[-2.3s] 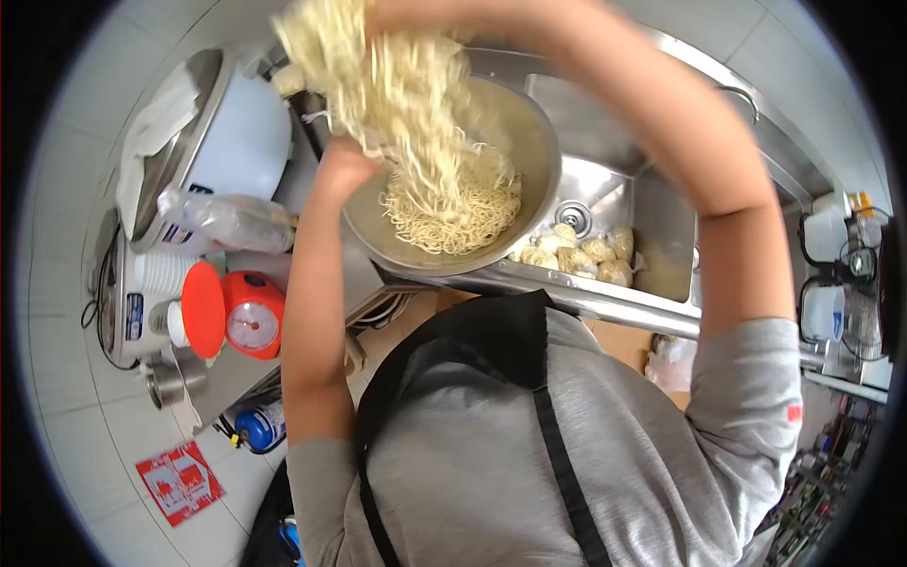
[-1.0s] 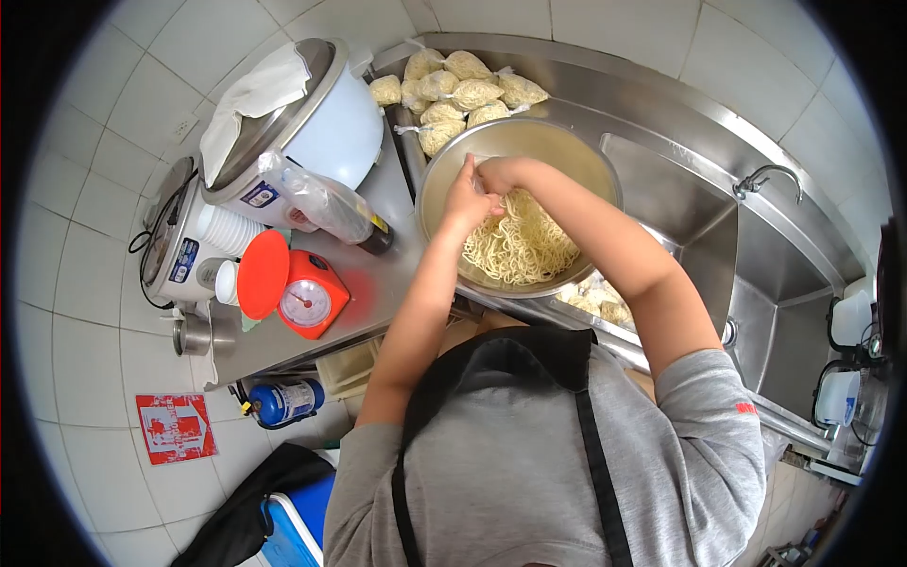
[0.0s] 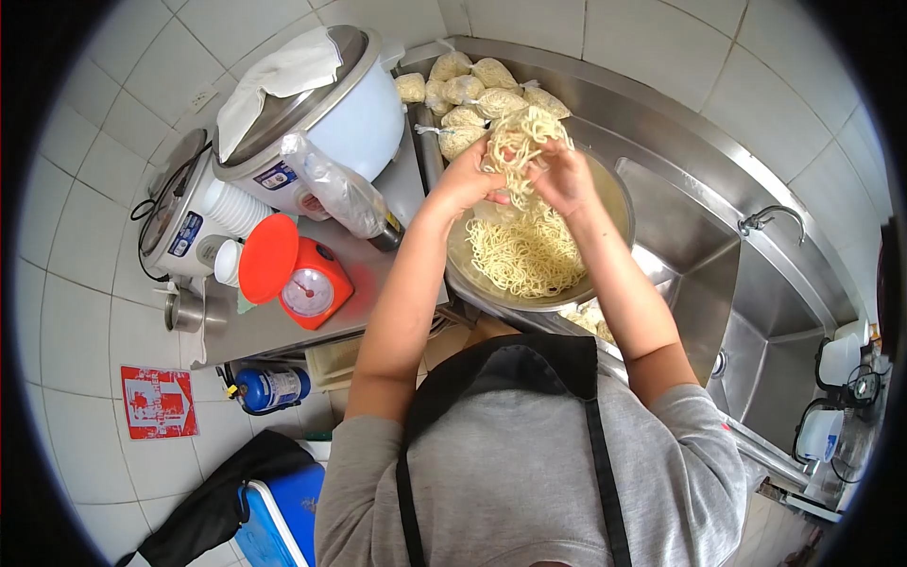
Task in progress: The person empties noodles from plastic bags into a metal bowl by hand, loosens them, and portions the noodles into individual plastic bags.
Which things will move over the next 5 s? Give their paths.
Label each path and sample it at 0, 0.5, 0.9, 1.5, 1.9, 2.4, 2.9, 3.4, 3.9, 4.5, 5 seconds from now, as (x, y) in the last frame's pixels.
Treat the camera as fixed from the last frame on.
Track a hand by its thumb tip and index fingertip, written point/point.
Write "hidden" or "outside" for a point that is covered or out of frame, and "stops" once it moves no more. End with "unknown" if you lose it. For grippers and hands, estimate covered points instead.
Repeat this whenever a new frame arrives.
clear plastic portion bag: (507, 184) (517, 212) (518, 192) (503, 216) (506, 220) (505, 220) (497, 220) (492, 216) (478, 217) (466, 197) (479, 193)
handful of yellow noodles: (524, 149) (523, 170) (522, 185) (501, 219) (508, 224) (506, 232) (497, 229) (493, 226) (480, 227) (467, 217) (481, 213)
left hand: (507, 180)/(502, 137) (505, 190)/(499, 151) (503, 169)/(495, 137) (486, 186)/(491, 159) (480, 204)/(476, 173) (483, 215)/(481, 175) (467, 211)/(474, 187) (463, 217)/(457, 183) (449, 216)/(451, 182) (436, 177)/(435, 139) (441, 184)/(456, 145)
right hand: (548, 147)/(532, 126) (527, 214)/(517, 204) (544, 203)/(541, 176) (495, 175)/(478, 170) (527, 243)/(545, 196) (508, 192)/(493, 178) (508, 192)/(511, 158) (511, 172)/(503, 159) (527, 188)/(509, 192) (528, 193)/(500, 186) (529, 170)/(522, 168)

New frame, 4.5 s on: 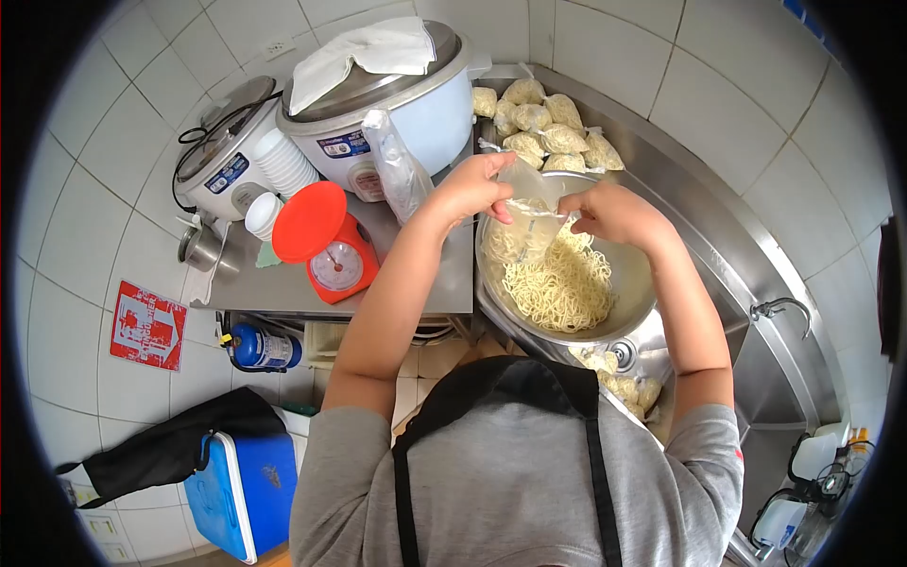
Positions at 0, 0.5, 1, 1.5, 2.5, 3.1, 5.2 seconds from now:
clear plastic portion bag: (526, 220) (539, 219) (534, 228) (292, 179) (295, 225) (300, 224) hidden
handful of yellow noodles: (522, 238) (536, 238) (533, 246) (297, 201) (290, 227) (296, 225) hidden
left hand: (506, 194)/(510, 158) (510, 201)/(529, 170) (492, 205)/(512, 171) (235, 127)/(248, 98) (321, 244)/(316, 222) (312, 233)/(308, 204) unknown
right hand: (581, 231)/(559, 218) (590, 212)/(584, 207) (588, 193)/(579, 185) (569, 186)/(561, 171) (560, 241)/(561, 224) (560, 236)/(558, 217) unknown

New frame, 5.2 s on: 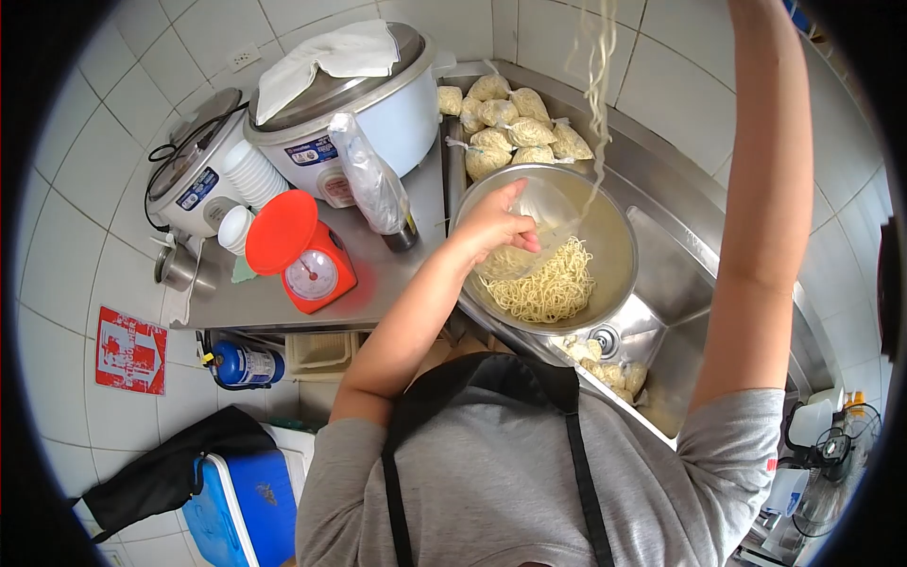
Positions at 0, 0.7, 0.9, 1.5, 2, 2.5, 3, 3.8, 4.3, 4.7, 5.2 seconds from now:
clear plastic portion bag: hidden (504, 248) (505, 240) (506, 243) (504, 243) (503, 245) (408, 197) (251, 206) (278, 232) stops
handful of yellow noodles: hidden (499, 261) (501, 255) (503, 256) (501, 256) (499, 256) (408, 215) (254, 215) (275, 233) (272, 237) (282, 236)
few long noodle strands: hidden (525, 233) (522, 233) (521, 225) (519, 214) (518, 202) hidden hidden hidden hidden hidden

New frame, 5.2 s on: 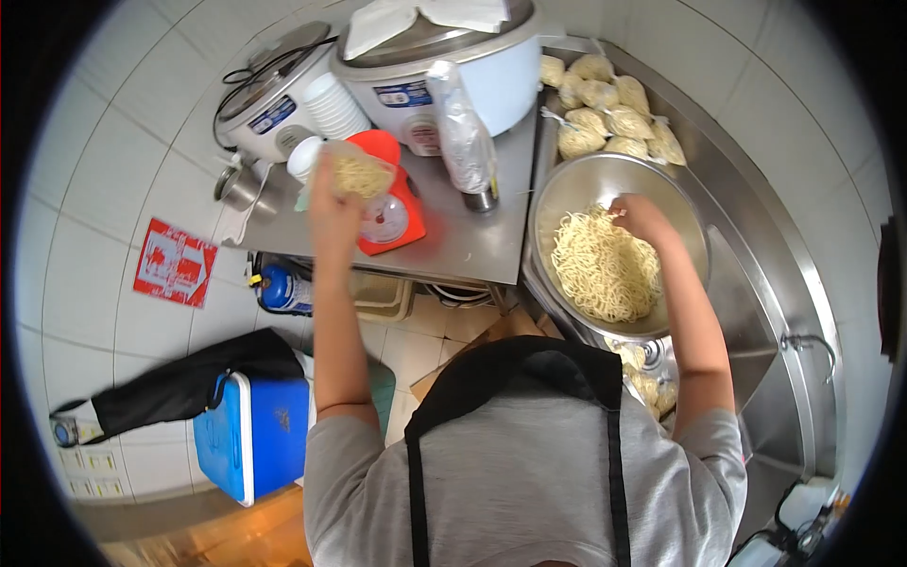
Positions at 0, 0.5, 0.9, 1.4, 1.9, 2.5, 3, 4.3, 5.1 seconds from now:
clear plastic portion bag: (356, 173) (530, 199) (608, 253) (599, 248) (598, 250) (600, 244) (621, 216) (641, 233) (595, 250)
handful of yellow noodles: (359, 176) (535, 213) (593, 268) (586, 263) (587, 265) (594, 255) (609, 237) (641, 236) (594, 251)
few long noodle strands: hidden (627, 201) (683, 130) (716, 65) (713, 71) hidden hidden hidden hidden
left hand: (349, 192)/(328, 150) (492, 184)/(487, 123) (622, 236)/(615, 195) (611, 226)/(604, 190) (612, 227)/(605, 184) (576, 210)/(597, 175) (607, 184)/(625, 155) (512, 184)/(519, 168) (631, 234)/(633, 223)
right hand: (615, 222)/(613, 212) (642, 194)/(639, 190) (711, 81)/(708, 81) unknown

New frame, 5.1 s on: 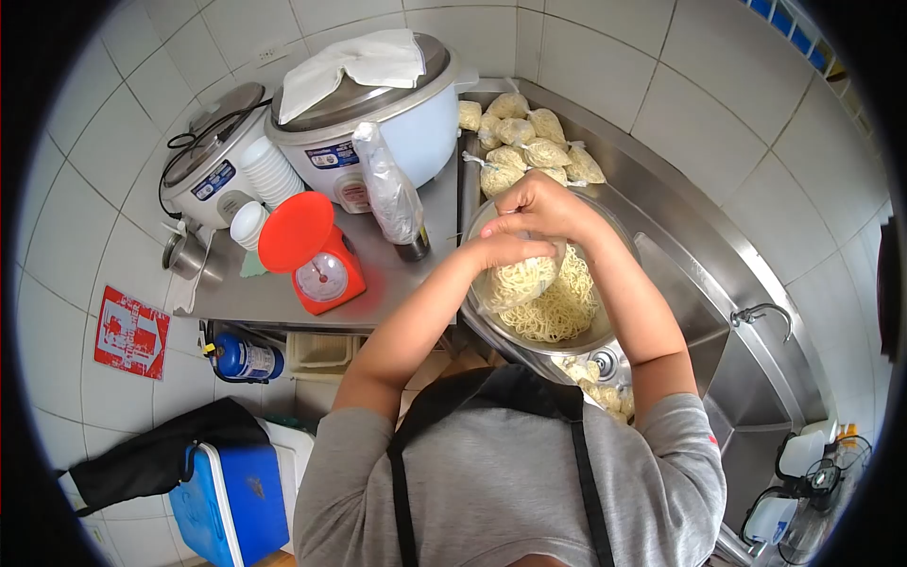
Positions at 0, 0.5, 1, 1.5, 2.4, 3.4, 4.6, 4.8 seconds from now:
clear plastic portion bag: (520, 276) (535, 276) (527, 278) (534, 258) (526, 287) (618, 210) (618, 293) (626, 313)
handful of yellow noodles: (520, 278) (534, 280) (526, 282) (534, 262) (525, 294) (621, 211) (617, 298) (625, 316)
left hand: (553, 256)/(554, 246) (557, 224)/(555, 204) (524, 226)/(534, 218) (499, 192)/(511, 200) (487, 201)/(500, 220) (575, 163)/(562, 167) (598, 278)/(595, 266) (602, 281)/(599, 269)
right hand: (491, 237)/(523, 219) (509, 221)/(527, 212) (524, 237)/(532, 223) (501, 282)/(558, 209) (492, 290)/(521, 269) (552, 166)/(537, 171) (609, 290)/(611, 281) (613, 294)/(621, 250)

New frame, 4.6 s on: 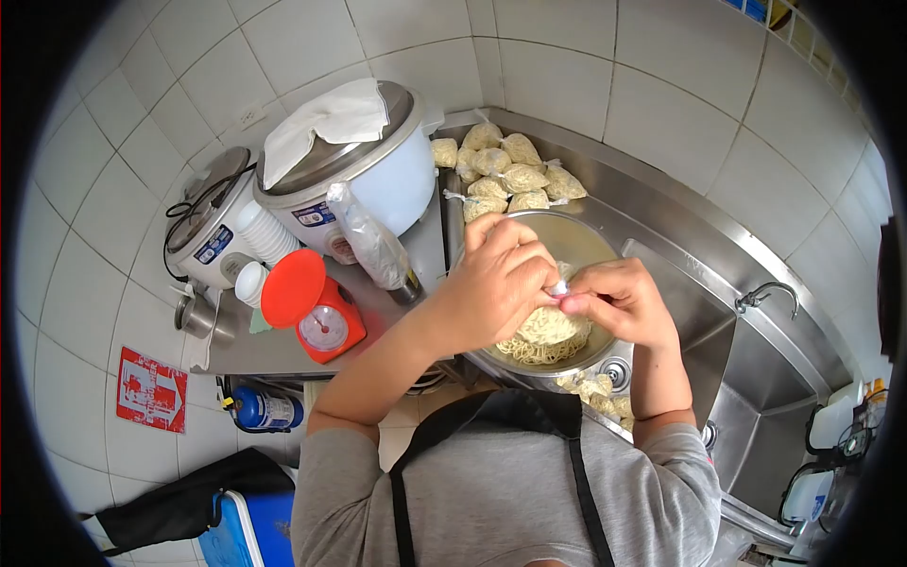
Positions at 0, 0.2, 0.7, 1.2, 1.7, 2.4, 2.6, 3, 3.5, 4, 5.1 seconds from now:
clear plastic portion bag: (550, 319) (556, 337) (514, 320) (502, 342) (518, 318) (523, 140) (536, 151) (531, 151) (519, 160) (519, 160) hidden
empty clear plastic bag: hidden hidden hidden hidden hidden (368, 235) (368, 235) (368, 235) (372, 239) (371, 243) (423, 193)
handful of yellow noodles: (550, 323) (556, 340) (514, 323) (502, 345) (519, 321) (521, 141) (536, 151) (531, 151) (519, 160) (519, 160) hidden
left hand: (553, 302)/(547, 291) (557, 304)/(551, 293) (521, 265)/(519, 262) (518, 282)/(512, 272) (550, 278)/(544, 278) (462, 303)/(463, 292) (423, 330)/(427, 322) (346, 260)/(339, 237) (353, 198)/(351, 190) (351, 199)/(349, 192) (318, 190)/(303, 172)
right hand: (567, 311)/(569, 302) (569, 315)/(569, 271) (509, 283)/(539, 270) (514, 278)/(523, 270) (544, 258)/(552, 261) (542, 122)/(549, 117) (534, 166)/(542, 148) (543, 164)/(547, 145) (447, 239)/(444, 220) (396, 273)/(401, 237) (473, 197)/(467, 188)

